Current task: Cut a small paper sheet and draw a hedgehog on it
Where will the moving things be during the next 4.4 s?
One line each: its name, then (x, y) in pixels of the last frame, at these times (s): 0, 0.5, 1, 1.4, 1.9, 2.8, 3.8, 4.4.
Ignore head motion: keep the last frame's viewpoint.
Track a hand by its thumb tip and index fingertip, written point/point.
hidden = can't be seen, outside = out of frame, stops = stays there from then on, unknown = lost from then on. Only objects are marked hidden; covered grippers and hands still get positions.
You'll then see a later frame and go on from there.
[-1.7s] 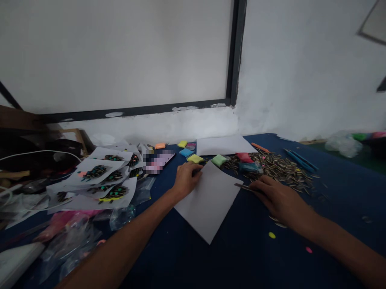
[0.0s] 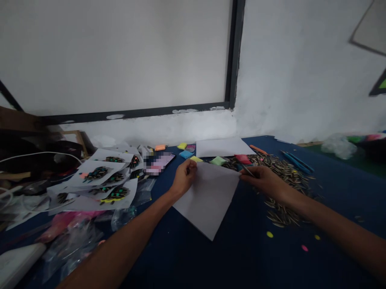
slim metal cutter knife: (248, 171) (248, 170) (248, 173) (247, 177) (225, 176) (224, 183) hidden (235, 194)
left hand: (196, 167)/(196, 169) (200, 167)/(198, 166) (200, 171)/(201, 171) (204, 177)/(207, 172) (198, 179)/(207, 174) (197, 178)/(207, 164) (191, 164)/(191, 164) (213, 182)/(214, 176)
right hand: (238, 176)/(238, 180) (238, 177)/(238, 179) (238, 178)/(235, 175) (239, 179)/(236, 180) (224, 176)/(217, 172) (229, 181)/(219, 172) unknown

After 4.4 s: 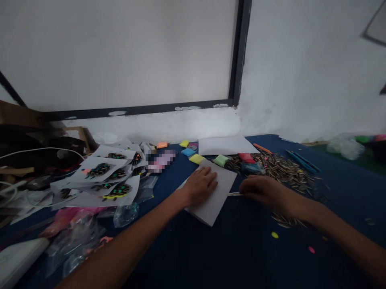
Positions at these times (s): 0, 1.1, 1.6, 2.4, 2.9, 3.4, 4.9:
slim metal cutter knife: (239, 193) (235, 197) (234, 199) (232, 200) (231, 202) (230, 203) (229, 206)
left hand: (216, 181)/(217, 174) (223, 189)/(225, 177) unknown
right hand: (246, 193)/(241, 195) (242, 197)/(231, 196) (241, 198)/(232, 200) (239, 199)/(230, 202) (238, 202)/(230, 205) (238, 202)/(229, 206) (235, 204)/(227, 208)

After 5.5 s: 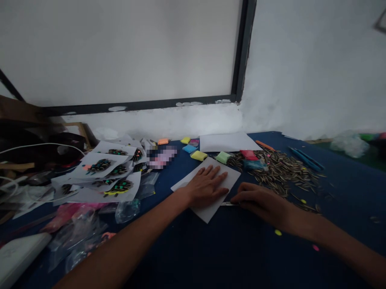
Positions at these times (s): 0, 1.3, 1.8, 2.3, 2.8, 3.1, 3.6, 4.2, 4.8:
white paper sheet: (208, 189) (207, 190) (207, 192) (211, 177) stops
slim metal cutter knife: (232, 204) (233, 200) (235, 202) (236, 194) (235, 194) (235, 195) (235, 196) stops
left hand: (229, 190)/(228, 173) (203, 175)/(193, 172) (198, 175)/(193, 174) (198, 161)/(199, 156) (224, 184)/(227, 175) (221, 199)/(227, 177) (217, 212)/(227, 181) (217, 213)/(229, 186) (216, 213)/(229, 185)
right hand: (238, 202)/(230, 206) (241, 198)/(231, 202) (240, 199)/(230, 202) (243, 195)/(234, 196) (243, 194)/(235, 197) (243, 195)/(235, 197) (243, 195)/(235, 198) (242, 195)/(234, 198) (240, 196)/(233, 200)

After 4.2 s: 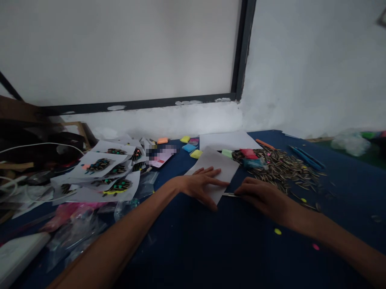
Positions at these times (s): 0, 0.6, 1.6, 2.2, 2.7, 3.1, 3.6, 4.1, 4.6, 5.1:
slim metal cutter knife: (234, 195) (233, 197) (230, 200) (229, 202) (229, 203) (228, 203) (226, 206) (227, 207) (226, 207) (224, 209)
left hand: (216, 212)/(228, 185) (215, 212)/(228, 184) (215, 213)/(228, 184) (215, 213)/(228, 184) (212, 207)/(226, 181) (210, 210)/(227, 182) (210, 210)/(226, 181) (211, 207)/(226, 180) stops
right hand: (242, 194)/(234, 197) (239, 195)/(232, 199) (238, 198)/(230, 203) (236, 200)/(229, 204) (237, 201)/(229, 206) (236, 201)/(228, 206) (235, 204)/(227, 209) (234, 205)/(226, 209) (235, 206)/(225, 210) (234, 208)/(225, 212)

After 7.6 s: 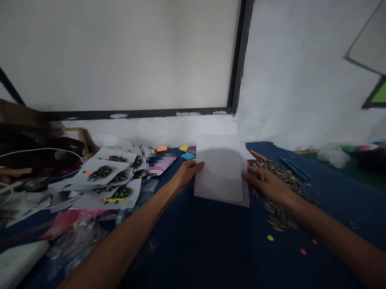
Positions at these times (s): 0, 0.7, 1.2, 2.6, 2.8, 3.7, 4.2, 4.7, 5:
white paper sheet: (218, 169) (201, 163) (203, 163) (217, 185) (220, 180) (222, 173) (222, 171) (227, 178) (227, 179)
white paper half sheet: (245, 186) (248, 146) (233, 148) (223, 151) stops
left hand: (207, 163)/(208, 167) (191, 164)/(191, 165) (193, 165)/(195, 162) (206, 175)/(203, 175) (201, 160)/(204, 173) (211, 170)/(211, 169) (210, 170)/(209, 167) (215, 174)/(213, 171) (216, 171)/(213, 167)
right hand: (239, 174)/(234, 176) (256, 153)/(250, 149) (237, 150)/(239, 155) (233, 190)/(244, 204) (235, 186)/(241, 197) (238, 183)/(236, 162) (246, 170)/(236, 168) (240, 174)/(241, 174) (240, 174)/(241, 176)

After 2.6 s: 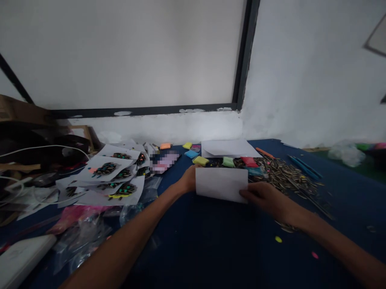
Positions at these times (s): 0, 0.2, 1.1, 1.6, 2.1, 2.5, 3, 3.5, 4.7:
white paper sheet: (221, 184) (225, 178) (227, 171) (227, 169) (232, 176) (232, 178) (230, 179) (229, 181) (229, 211)
left hand: (210, 173)/(207, 174) (204, 157)/(208, 171) (215, 168)/(215, 167) (215, 168)/(213, 165) (219, 172)/(218, 169) (220, 169)/(218, 165) (220, 170)/(219, 171) (219, 172)/(219, 172) (233, 192)/(228, 198)
right hand: (238, 189)/(250, 203) (240, 185)/(247, 197) (244, 182)/(242, 160) (252, 168)/(242, 166) (246, 172)/(247, 172) (246, 173)/(248, 174) (250, 170)/(251, 180) unknown

